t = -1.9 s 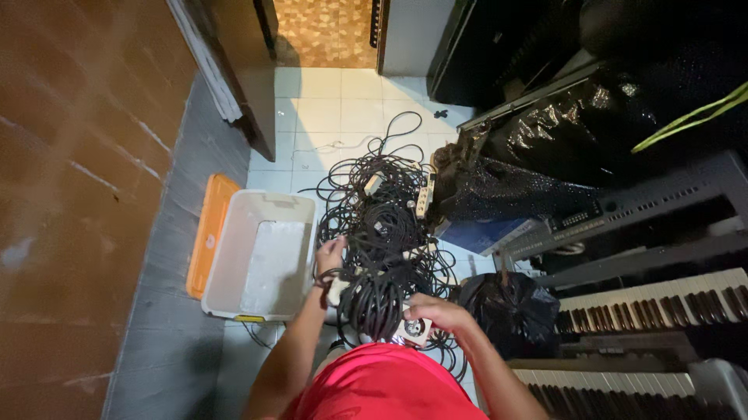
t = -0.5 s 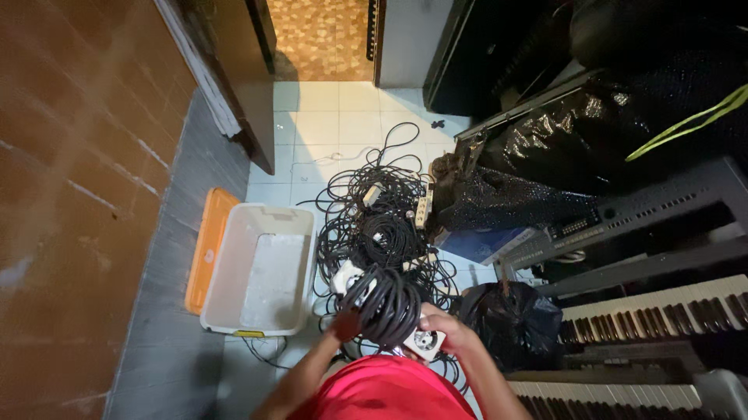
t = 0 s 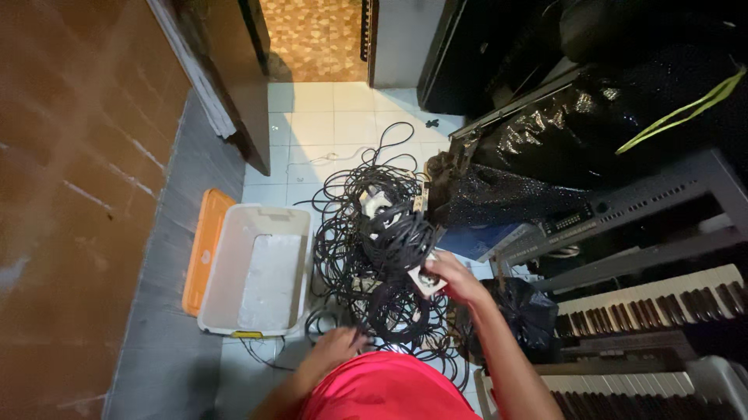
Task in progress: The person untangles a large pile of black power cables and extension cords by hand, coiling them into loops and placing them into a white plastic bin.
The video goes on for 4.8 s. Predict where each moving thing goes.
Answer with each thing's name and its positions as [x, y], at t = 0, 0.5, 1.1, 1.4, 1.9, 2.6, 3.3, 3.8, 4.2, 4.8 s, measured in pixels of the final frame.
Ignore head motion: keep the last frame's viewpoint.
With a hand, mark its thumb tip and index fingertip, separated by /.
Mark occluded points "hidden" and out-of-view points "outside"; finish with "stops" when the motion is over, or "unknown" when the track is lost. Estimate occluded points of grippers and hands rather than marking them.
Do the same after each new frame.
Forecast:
white power strip with coiled black cord: [401, 241] [389, 281] [402, 306] [409, 307] [400, 303] [373, 273] [400, 254] [396, 307] [391, 308] [384, 309]
left hand: [365, 338]/[361, 331] [370, 321]/[353, 322] [373, 295]/[358, 281] [377, 294]/[363, 279] [358, 276]/[367, 260] [376, 279]/[375, 271] [384, 309]/[383, 293] [366, 290]/[371, 279] [354, 272]/[364, 256] [358, 274]/[360, 271]
right hand: [427, 266]/[417, 269] [410, 304]/[415, 302] [430, 321]/[438, 325] [439, 321]/[449, 326] [436, 316]/[443, 313] [408, 301]/[392, 295] [418, 279]/[431, 276] [426, 306]/[433, 322] [427, 310]/[432, 330] [425, 320]/[412, 336]

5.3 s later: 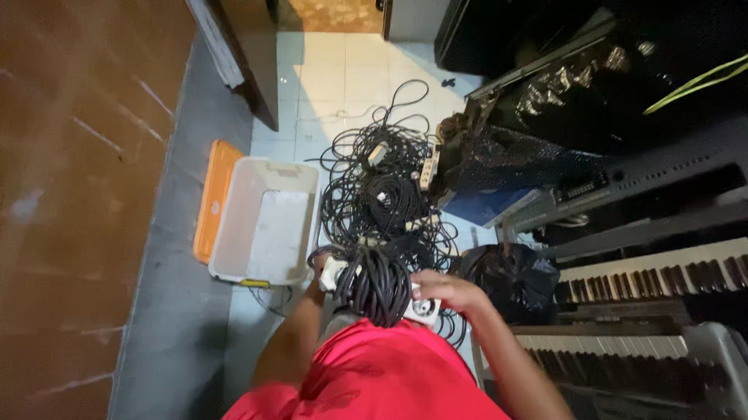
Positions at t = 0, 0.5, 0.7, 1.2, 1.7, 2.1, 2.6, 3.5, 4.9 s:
white power strip with coiled black cord: [376, 287] [377, 261] [383, 258] [377, 264] [387, 238] [393, 227] [389, 239] [378, 286] [371, 277]
left hand: [355, 261]/[357, 248] [323, 262]/[368, 251] [363, 265]/[362, 248] [361, 274]/[369, 257] [367, 256]/[368, 242] [375, 290]/[369, 286] [380, 278]/[366, 277] [369, 272]/[366, 248] [362, 272]/[363, 256]
right hand: [417, 292]/[404, 289] [416, 276]/[398, 286] [415, 273]/[399, 284] [405, 279]/[398, 269] [405, 264]/[417, 218] [407, 253]/[425, 206] [415, 264]/[415, 215] [409, 313]/[390, 257] [387, 312]/[383, 248]

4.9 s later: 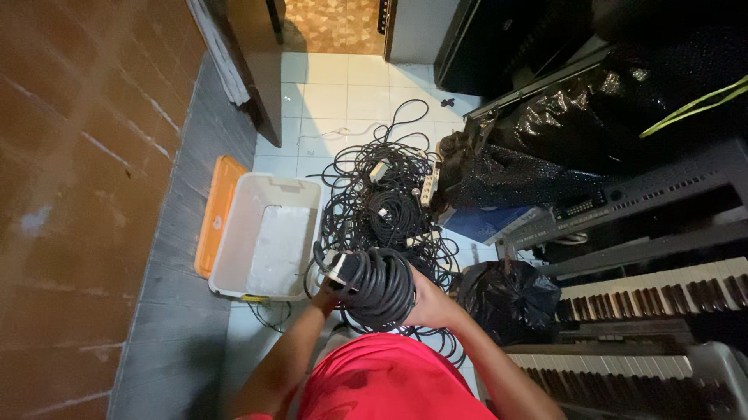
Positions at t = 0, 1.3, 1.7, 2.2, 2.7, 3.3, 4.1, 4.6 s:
white power strip with coiled black cord: [373, 286] [399, 240] [403, 240] [417, 245] [385, 262] [405, 215] [396, 265] [380, 301]
left hand: [364, 281]/[365, 265] [357, 291]/[345, 281] [340, 293]/[340, 276] [315, 313]/[315, 300] [365, 273]/[375, 260] [381, 313]/[367, 309] [387, 287]/[371, 275] [389, 278]/[383, 260]
right hand: [388, 319]/[384, 256] [402, 274]/[418, 234] [405, 276]/[420, 239] [420, 280]/[434, 230] [398, 296]/[403, 234] [415, 249]/[433, 204] [424, 292]/[418, 242] [415, 317]/[395, 270]

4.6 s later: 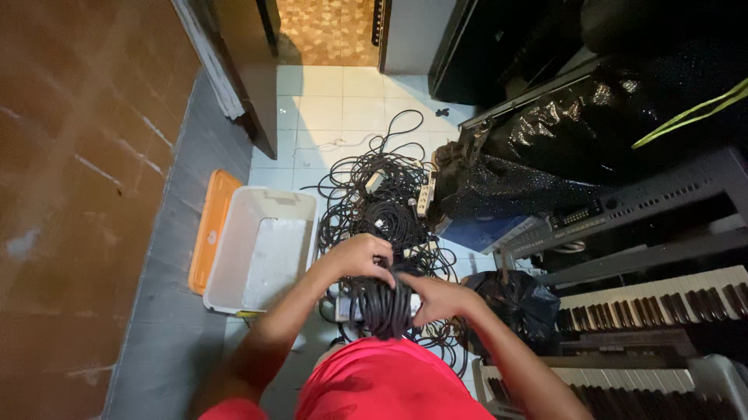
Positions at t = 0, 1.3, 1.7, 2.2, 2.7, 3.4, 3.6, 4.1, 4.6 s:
white power strip with coiled black cord: [381, 307] [397, 238] [382, 268] [383, 294] [376, 304] [389, 239] [397, 233] [395, 264] [385, 297]
left hand: [390, 284]/[384, 267] [392, 307]/[380, 301] [391, 294]/[383, 288] [377, 284]/[364, 269] [361, 262]/[358, 263] [366, 291]/[370, 302] [370, 302]/[368, 302] [367, 288]/[371, 284] [359, 254]/[368, 248]
right hand: [416, 323]/[396, 276] [414, 270]/[433, 226] [395, 299]/[412, 252] [407, 314]/[410, 271] [409, 321]/[392, 282] [415, 275]/[410, 228] [416, 265]/[425, 217] [417, 289]/[428, 260] [416, 305]/[409, 288]

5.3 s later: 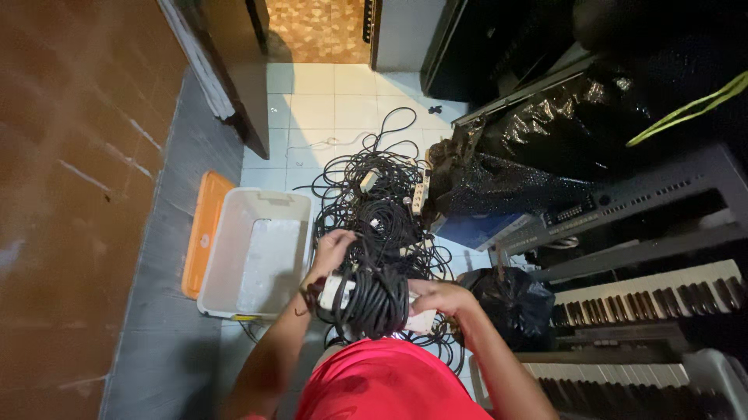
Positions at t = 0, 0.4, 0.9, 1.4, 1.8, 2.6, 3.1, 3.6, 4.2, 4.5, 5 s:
white power strip with coiled black cord: [374, 302] [378, 298] [374, 297] [379, 283] [377, 275] [394, 233] [384, 235] [383, 236] [390, 229] [390, 276] [379, 295]
left hand: [352, 238]/[356, 240] [357, 284]/[359, 283] [373, 291]/[381, 278] [360, 296]/[362, 275] [365, 296]/[377, 283] [359, 315]/[364, 303] [369, 290]/[358, 305] [361, 291]/[361, 289] [350, 261]/[354, 260] [356, 252]/[360, 250] [361, 257]/[363, 244]
right hand: [415, 313]/[388, 289] [426, 313]/[396, 282] [416, 312]/[391, 279] [422, 302]/[400, 269] [415, 298]/[397, 261] [411, 254]/[411, 234] [408, 261]/[405, 233] [404, 265]/[403, 237] [401, 257]/[418, 249] [405, 279]/[404, 295] [401, 295]/[399, 304]

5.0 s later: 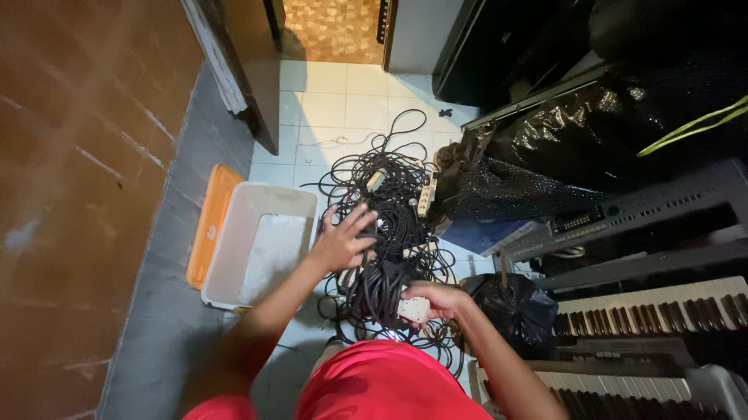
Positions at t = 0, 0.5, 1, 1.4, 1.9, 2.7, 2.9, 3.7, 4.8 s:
left hand: [367, 254]/[369, 242] [371, 232]/[373, 230] [382, 235]/[385, 203] [378, 240]/[384, 226] [368, 231]/[372, 245] [336, 228]/[335, 237] [351, 229]/[354, 214] [376, 237]/[377, 232] [335, 224]/[339, 222]
right hand: [405, 294]/[403, 304] [420, 293]/[406, 309] [418, 296]/[398, 308] [426, 292]/[402, 302] [424, 300]/[403, 311] [420, 310]/[396, 309] [421, 307]/[395, 310] [421, 299]/[395, 301] [418, 307]/[388, 307]

